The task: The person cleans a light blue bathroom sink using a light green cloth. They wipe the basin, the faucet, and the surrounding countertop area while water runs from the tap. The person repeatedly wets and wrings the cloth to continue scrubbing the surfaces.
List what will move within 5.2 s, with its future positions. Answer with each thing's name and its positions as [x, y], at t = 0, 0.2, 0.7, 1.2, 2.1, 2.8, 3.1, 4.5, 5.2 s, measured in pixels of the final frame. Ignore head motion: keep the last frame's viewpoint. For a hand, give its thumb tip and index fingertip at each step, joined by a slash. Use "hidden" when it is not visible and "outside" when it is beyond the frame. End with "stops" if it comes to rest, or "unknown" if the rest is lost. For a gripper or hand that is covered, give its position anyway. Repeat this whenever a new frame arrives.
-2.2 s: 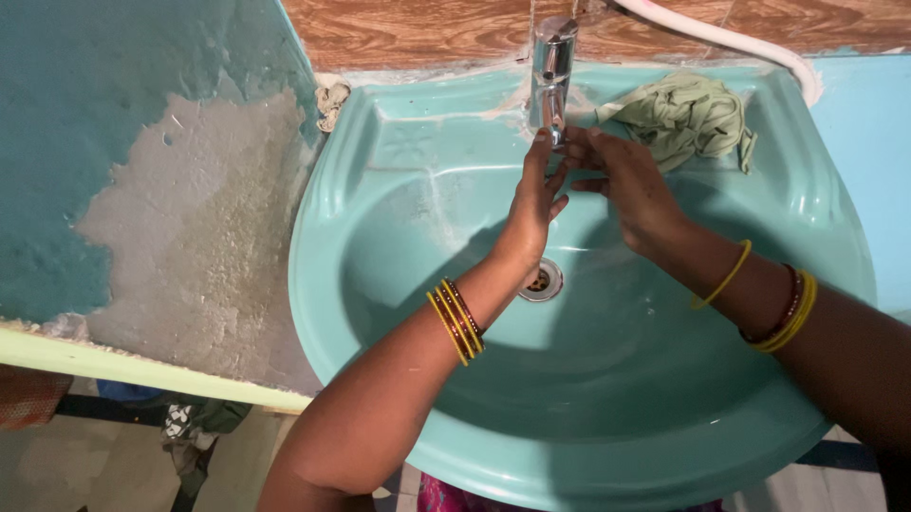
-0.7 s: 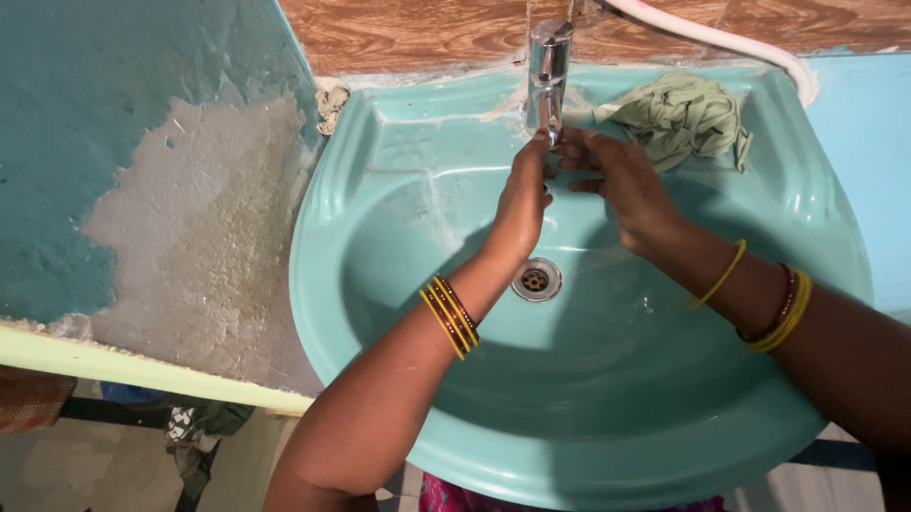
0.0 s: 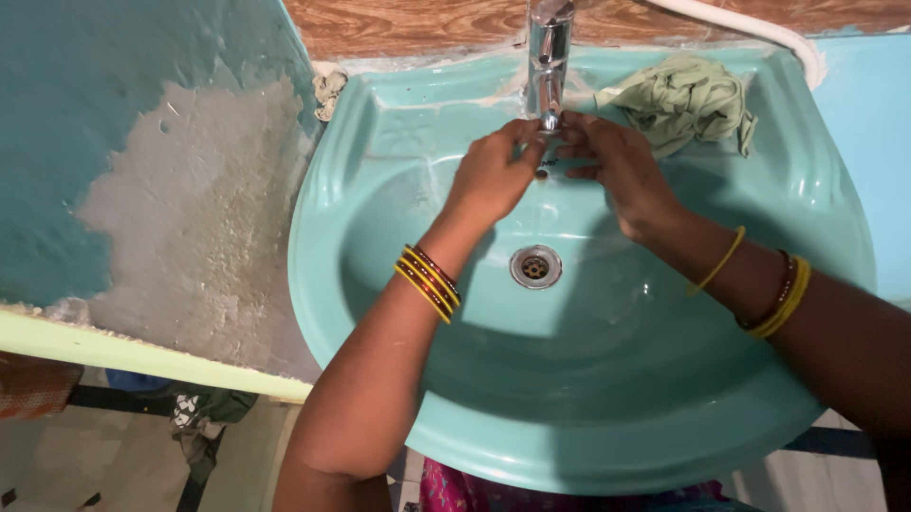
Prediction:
light green cloth: [686, 102] [686, 102] [686, 102] [684, 104] [527, 214] [659, 112] [599, 130] [653, 152] [629, 138]
left hand: [541, 139]/[536, 125] [518, 150]/[512, 134] [544, 197]/[532, 157] [392, 100]/[370, 68] [444, 117]/[434, 93] [469, 157]/[454, 121] [475, 163]/[467, 122] [515, 195]/[518, 166] [528, 230]/[533, 204]
right hand: [592, 119]/[560, 121] [592, 120]/[561, 121] [586, 134]/[575, 123] [644, 134]/[636, 104] [524, 252]/[519, 242] [709, 97]/[685, 69] [623, 117]/[645, 92] [685, 126]/[692, 89] [633, 79]/[611, 63]

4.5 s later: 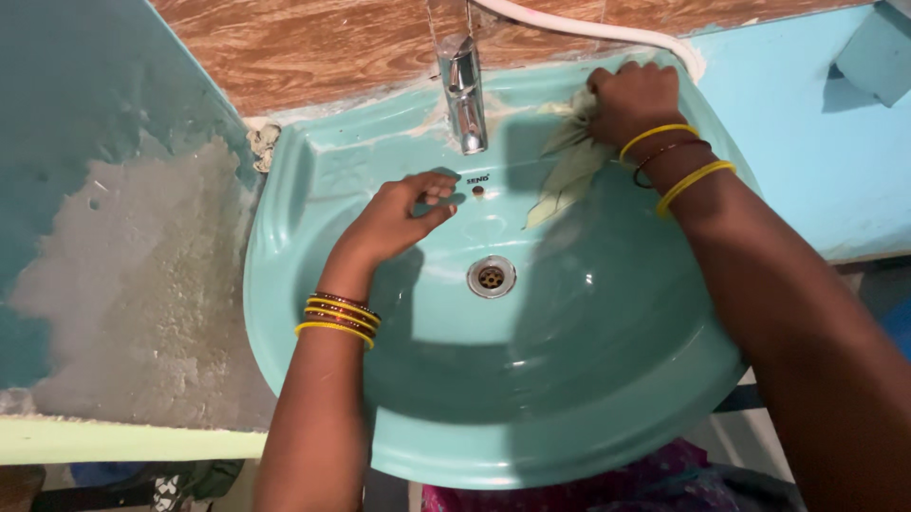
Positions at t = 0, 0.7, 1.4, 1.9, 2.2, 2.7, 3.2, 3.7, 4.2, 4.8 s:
light green cloth: [575, 149] [546, 141] [517, 213] [397, 192] [344, 152] [370, 156] [370, 156] [383, 162] [357, 167] [421, 163]
left hand: [455, 210]/[453, 182] [473, 241]/[474, 215] [468, 214]/[444, 163] [388, 150]/[393, 151] [363, 146]/[335, 144] [417, 160]/[411, 143] [409, 162]/[383, 137] [451, 170]/[448, 151] [362, 169]/[353, 144] [433, 175]/[436, 149]
right hand: [599, 121]/[598, 88] [542, 88]/[519, 76] [523, 177]/[496, 161] [530, 151]/[520, 140] [523, 158]/[515, 151] [526, 163]/[517, 155] stops

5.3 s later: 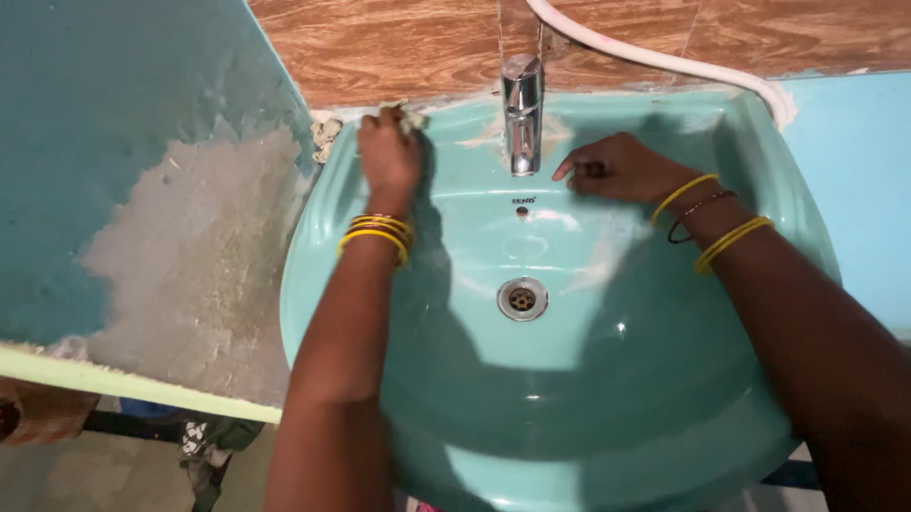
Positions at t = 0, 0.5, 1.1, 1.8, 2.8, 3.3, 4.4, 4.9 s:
light green cloth: [404, 122] [445, 114] [391, 172] [454, 175] [410, 208] [523, 195] [539, 253] [470, 285]
left hand: [409, 132]/[400, 116] [446, 150]/[458, 131] [383, 183]/[387, 176] [513, 192]/[506, 167] [419, 203]/[419, 179] [540, 247]/[553, 231] [520, 269]/[526, 262] [480, 274]/[478, 264]

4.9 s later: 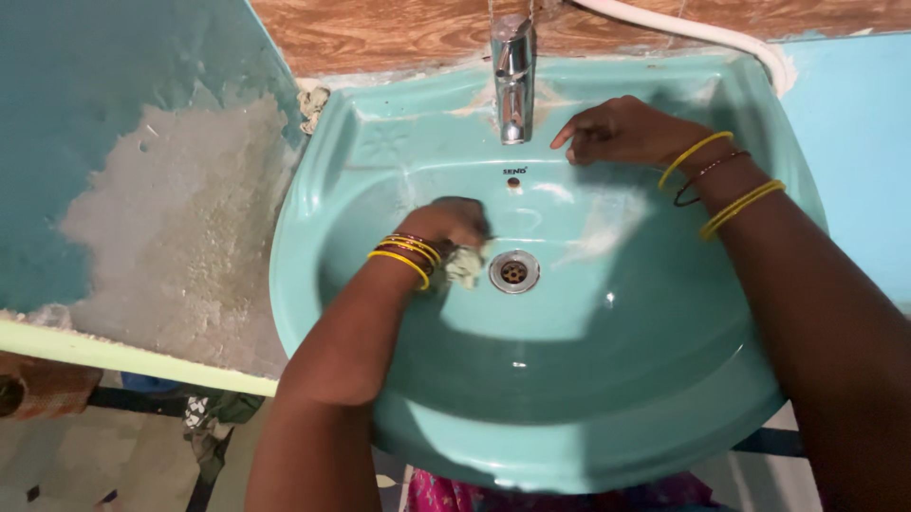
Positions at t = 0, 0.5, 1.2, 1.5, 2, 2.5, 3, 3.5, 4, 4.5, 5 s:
light green cloth: [464, 260] [527, 207] [655, 115] [581, 158] [512, 167] [582, 121] [570, 175] [517, 167] [478, 101] [480, 117] [494, 151]
left hand: [475, 249]/[473, 239] [494, 157]/[530, 142] [442, 114]/[449, 102] [454, 128]/[464, 109] [477, 122]/[486, 108] [486, 114]/[491, 97] [490, 120]/[490, 103] [492, 207]/[513, 183] [483, 95]/[475, 73] [496, 126]/[483, 106] [480, 121]/[480, 97]
right hand: [575, 163]/[557, 146] [565, 133]/[549, 166] [654, 57]/[658, 45] [566, 142]/[570, 116] [533, 185]/[523, 175] [602, 93]/[591, 71] [563, 157]/[564, 137] [543, 171]/[517, 142] [574, 102]/[570, 109] [568, 119]/[565, 126] [562, 136]/[567, 139]

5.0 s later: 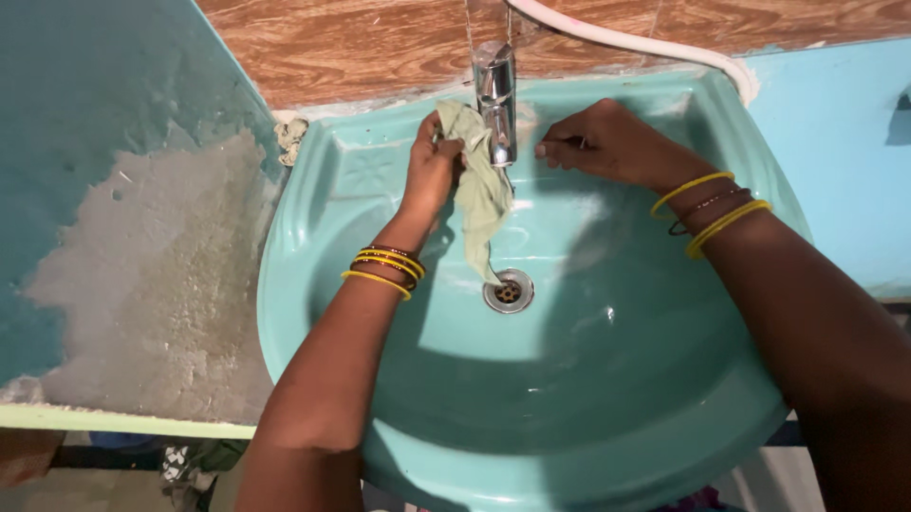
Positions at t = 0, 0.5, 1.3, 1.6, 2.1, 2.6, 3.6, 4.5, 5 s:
light green cloth: [477, 171] [484, 138] [492, 223] [554, 166] [541, 107] [533, 121] [584, 161] [604, 220] [498, 355]
left hand: [460, 143]/[459, 120] [484, 165]/[467, 100] [470, 225]/[511, 167] [469, 173]/[489, 131] [503, 140]/[497, 87] [498, 142]/[496, 88] [460, 161]/[462, 129] [439, 163]/[441, 136] [355, 119]/[346, 93]
right hand: [543, 155]/[548, 156] [548, 167]/[546, 160] [534, 154]/[519, 161] [542, 134]/[539, 130] [511, 50]/[497, 24] [518, 74]/[490, 53] [588, 149]/[549, 132] [631, 219]/[604, 201] [495, 354]/[486, 332]

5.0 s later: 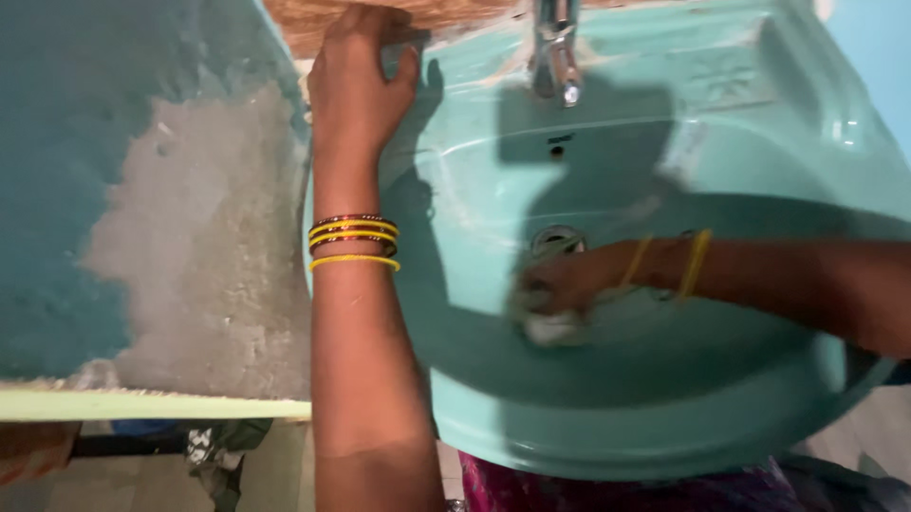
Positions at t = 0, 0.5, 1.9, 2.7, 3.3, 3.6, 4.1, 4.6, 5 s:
light green cloth: [548, 313] [427, 133] [667, 162] [614, 231] [517, 347] [438, 132] [456, 123] [481, 113] [446, 130]
left hand: [409, 54]/[400, 22] [352, 27]/[347, 15] [399, 51]/[391, 37] [379, 60]/[373, 47] [341, 33]/[341, 22] [298, 49]/[303, 33] [327, 40]/[331, 32] [318, 36]/[328, 23] [319, 40]/[324, 27]
right hand: [548, 312]/[531, 291] [422, 112]/[409, 78] [674, 154]/[670, 128] [603, 232]/[593, 219] [514, 358]/[479, 335] [431, 113]/[426, 77] [457, 117]/[438, 109] [478, 118]/[458, 114] [435, 137]/[399, 131]

